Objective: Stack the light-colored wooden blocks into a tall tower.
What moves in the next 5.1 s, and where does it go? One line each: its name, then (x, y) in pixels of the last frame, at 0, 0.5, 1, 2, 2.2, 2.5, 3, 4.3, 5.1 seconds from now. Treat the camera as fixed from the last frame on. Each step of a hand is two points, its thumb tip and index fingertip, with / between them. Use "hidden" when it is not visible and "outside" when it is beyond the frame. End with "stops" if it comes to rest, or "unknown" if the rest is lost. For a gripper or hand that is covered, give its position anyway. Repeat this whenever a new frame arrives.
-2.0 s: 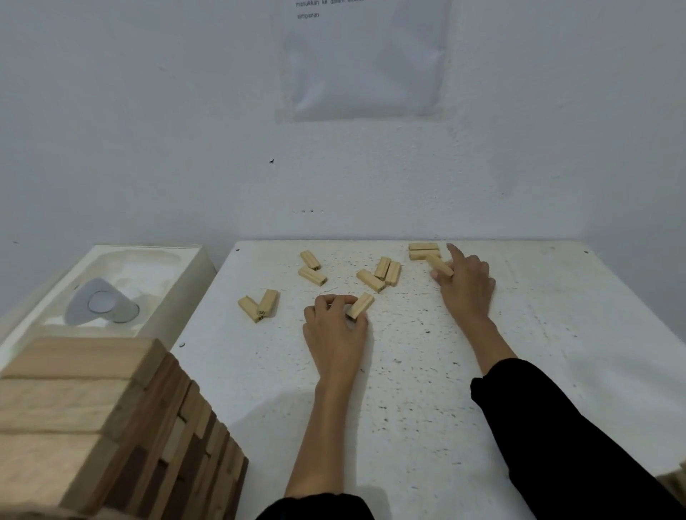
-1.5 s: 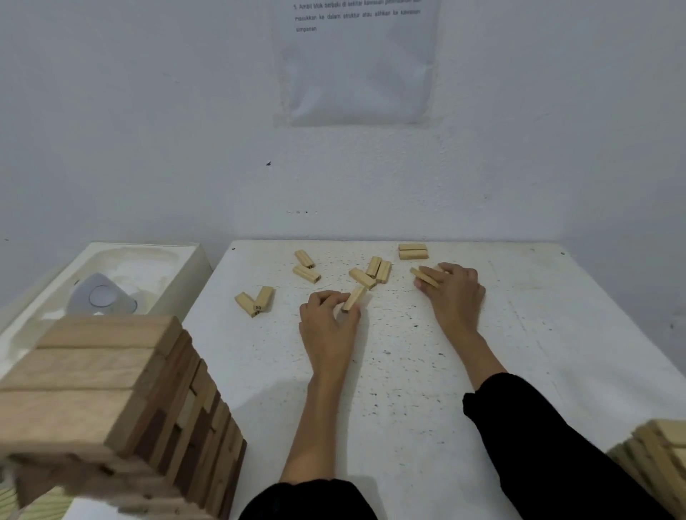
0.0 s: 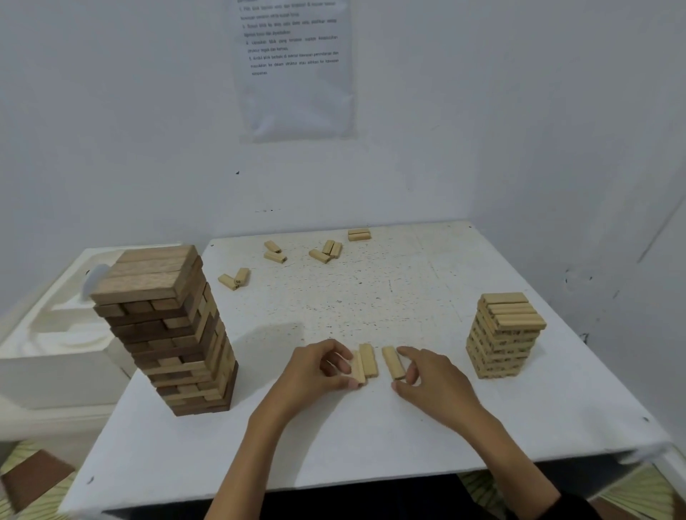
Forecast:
light wooden block: (357, 367) (358, 365) (356, 361) (358, 364) (356, 362) (368, 319) (491, 270) (500, 305) (500, 305)
light wooden block: (369, 360) (370, 360) (369, 361) (370, 363) (369, 361) (383, 319) (509, 270) (514, 304) (514, 304)
light wooden block: (393, 362) (382, 361) (381, 360) (384, 361) (383, 359) (397, 316) (522, 268) (529, 303) (529, 303)
left hand: (358, 386)/(352, 362) (369, 389)/(364, 340) (362, 382)/(363, 330) (373, 382)/(368, 346) (371, 381)/(367, 343) (383, 344)/(380, 299) (514, 290)/(497, 249) (480, 270)/(507, 276) (462, 268)/(475, 270)
right hand: (386, 378)/(389, 339) (381, 382)/(374, 337) (372, 378)/(361, 337) (373, 381)/(367, 342) (371, 382)/(367, 342) (388, 346)/(381, 296) (520, 292)/(502, 251) (571, 275)/(516, 277) (567, 263)/(513, 267)

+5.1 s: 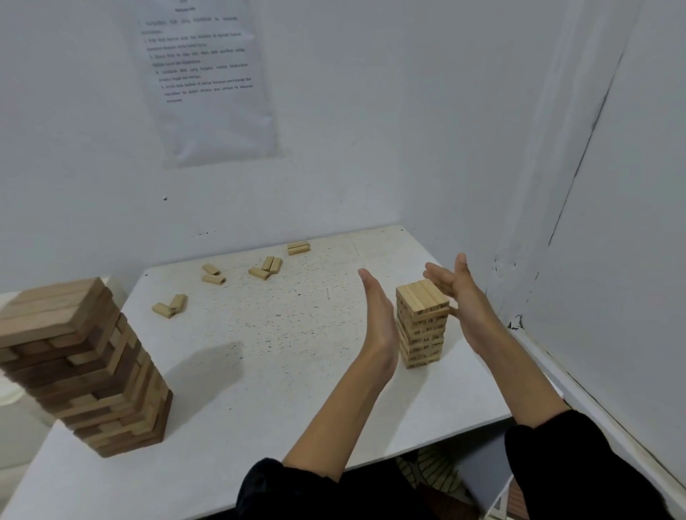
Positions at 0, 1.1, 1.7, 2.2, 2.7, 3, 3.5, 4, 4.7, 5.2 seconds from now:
light wooden block: (178, 303) (178, 303) (178, 299) (185, 300) (247, 296) (267, 319) (276, 364) (292, 360) (299, 354) (299, 354)
light wooden block: (267, 263) (267, 263) (260, 273) (253, 282) (278, 319) (297, 349) (300, 361) stops
light wooden block: (258, 272) (258, 272) (259, 273) (263, 295) (290, 336) (310, 368) (321, 359) (316, 362) (309, 372) (309, 372)
left hand: (368, 269)/(388, 269) (218, 297)/(206, 284) (204, 305)/(180, 293) (199, 311)/(194, 304) (241, 309)/(249, 300) (263, 333)/(273, 326) (292, 378)/(278, 341) (318, 356)/(284, 326) (322, 413)/(275, 345) (321, 397)/(282, 336)
right hand: (459, 254)/(423, 262) (252, 281)/(262, 258) (258, 270)/(261, 263) (259, 300)/(257, 290) (284, 347)/(280, 330) (300, 374)/(302, 362) (313, 344)/(318, 335) (342, 359)/(327, 328) (318, 386)/(328, 335) (309, 380)/(322, 329)

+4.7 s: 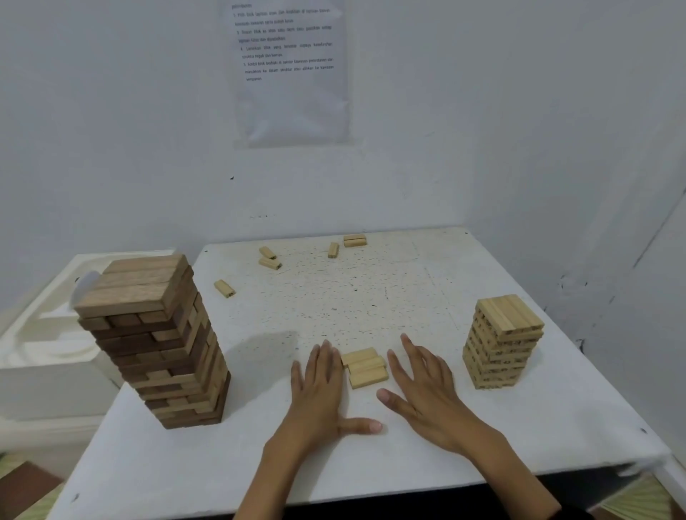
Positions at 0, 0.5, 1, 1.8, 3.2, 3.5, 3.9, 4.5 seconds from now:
light wooden block: (360, 356) (360, 356) (366, 361) (517, 289) (505, 298) stops
light wooden block: (366, 366) (366, 366) (370, 371) (523, 298) (513, 309) stops
light wooden block: (369, 377) (369, 377) (372, 382) (529, 308) (520, 321) stops
left hand: (385, 425)/(333, 341) (387, 408)/(340, 333) (368, 394)/(365, 356) (540, 324)/(510, 289) (495, 277)/(517, 275) (476, 273)/(480, 265) (399, 215)/(398, 204) (292, 282)/(279, 268)
right hand: (388, 397)/(389, 340) (376, 388)/(384, 332) (369, 395)/(363, 351) (533, 323)/(511, 285) (558, 277)/(507, 272) (559, 265)/(527, 260) (470, 201)/(462, 188) (345, 270)/(353, 249)

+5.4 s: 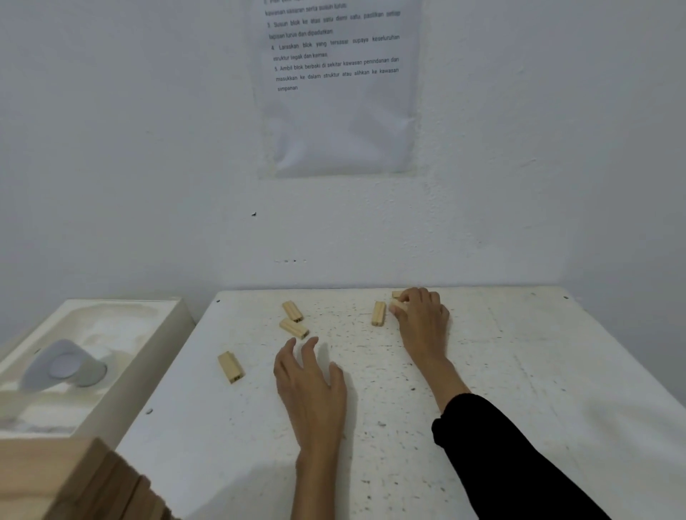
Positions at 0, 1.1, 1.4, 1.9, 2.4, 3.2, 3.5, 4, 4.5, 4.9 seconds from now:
light wooden block: (294, 328) (304, 348) (305, 349) (354, 393) outside outside outside outside outside outside
light wooden block: (399, 306) hidden hidden hidden hidden outside outside outside outside outside
light wooden block: (378, 313) (378, 317) (386, 321) (395, 398) outside outside outside outside outside outside
left hand: (329, 363)/(312, 335) (302, 353)/(304, 332) (306, 354)/(305, 334) (360, 407)/(355, 368) outside/(375, 490) outside outside outside/(440, 515) outside/(440, 513) outside
right hand: (393, 304)/(402, 299) (382, 310)/(371, 302) (377, 320)/(379, 315) (382, 398)/(385, 389) outside/(420, 514) outside outside outside/(468, 511) outside outside

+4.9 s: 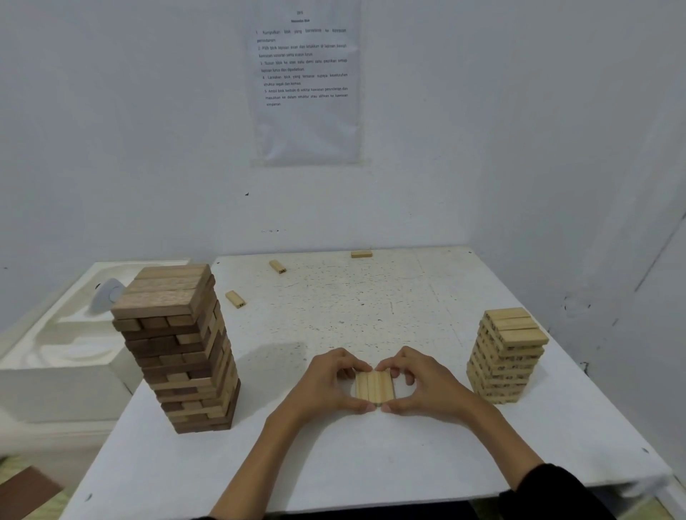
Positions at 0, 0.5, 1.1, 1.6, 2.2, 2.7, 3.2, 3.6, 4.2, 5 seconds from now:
light wooden block: (361, 386) (376, 347) (505, 307) (498, 318) (503, 323) stops
light wooden block: (374, 386) (391, 348) (523, 307) (515, 318) stops
light wooden block: (387, 386) (407, 348) (538, 306) (528, 317) (534, 321) stops
light wooden block: (235, 298) (235, 298) (235, 298) (235, 298) (235, 298) (235, 298) (235, 298) (235, 297) (236, 299) (282, 304)
light wooden block: (278, 266) (278, 266) (278, 266) (278, 266) (278, 266) (278, 266) (278, 266) (278, 266) (276, 266) (332, 321)
light wooden block: (361, 253) (361, 253) (361, 253) (361, 253) (361, 253) (361, 253) (361, 253) (353, 255) (352, 281) (351, 333)
left hand: (373, 410)/(373, 370) (395, 376)/(396, 328) (535, 326)/(515, 290) (527, 337)/(505, 299) (517, 305)/(494, 271) (347, 285)/(345, 274) (277, 303)/(270, 289) (269, 300)/(237, 287) (276, 303)/(254, 311) (288, 319)/(288, 311)
right hand: (378, 406)/(372, 366) (395, 373)/(389, 328) (540, 328)/(510, 289) (532, 337)/(503, 303) (522, 293)/(514, 266) (373, 293)/(369, 275) (352, 270)/(356, 248) (354, 253)/(357, 249) (271, 270)/(276, 260) (335, 332)/(337, 319)

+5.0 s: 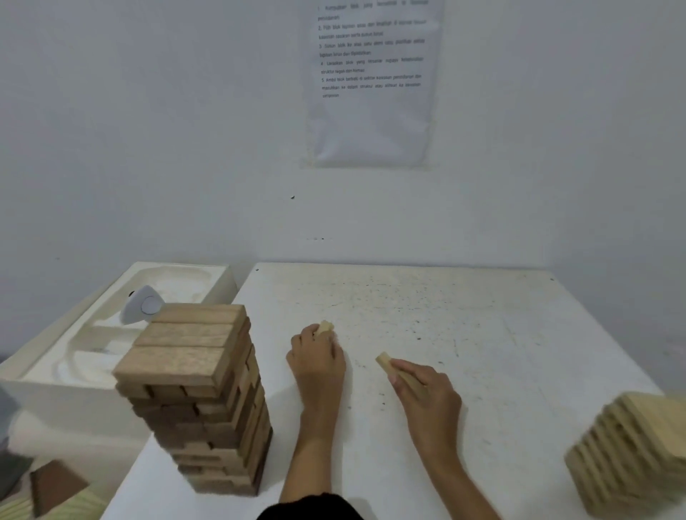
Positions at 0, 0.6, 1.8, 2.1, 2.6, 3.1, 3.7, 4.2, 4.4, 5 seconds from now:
light wooden block: (325, 328) (390, 420) (414, 427) (416, 426) (428, 426) (419, 429) (425, 428) (427, 428) (427, 428) (432, 444)
light wooden block: (385, 362) (421, 422) (432, 427) (433, 426) (439, 426) (435, 435) (432, 441) (430, 443) (430, 443) (434, 456)
light wooden block: (408, 381) (449, 450) (457, 435) (459, 431) (457, 433) (462, 435) (447, 477) (447, 477) (447, 477) (441, 480)
left hand: (331, 348)/(331, 339) (398, 472)/(405, 456) (431, 443)/(410, 399) (453, 459)/(418, 384) (487, 464)/(443, 397) (446, 454)/(440, 395) (419, 436)/(405, 386) outside/(397, 401) (439, 482)/(407, 399) (431, 488)/(429, 426)
right hand: (388, 376)/(391, 361) (423, 443)/(425, 421) (439, 410)/(442, 393) (473, 411)/(456, 401) (485, 424)/(465, 401) (469, 437)/(454, 396) (435, 507)/(446, 402) outside/(448, 401) (429, 484)/(436, 393) (439, 497)/(431, 424)

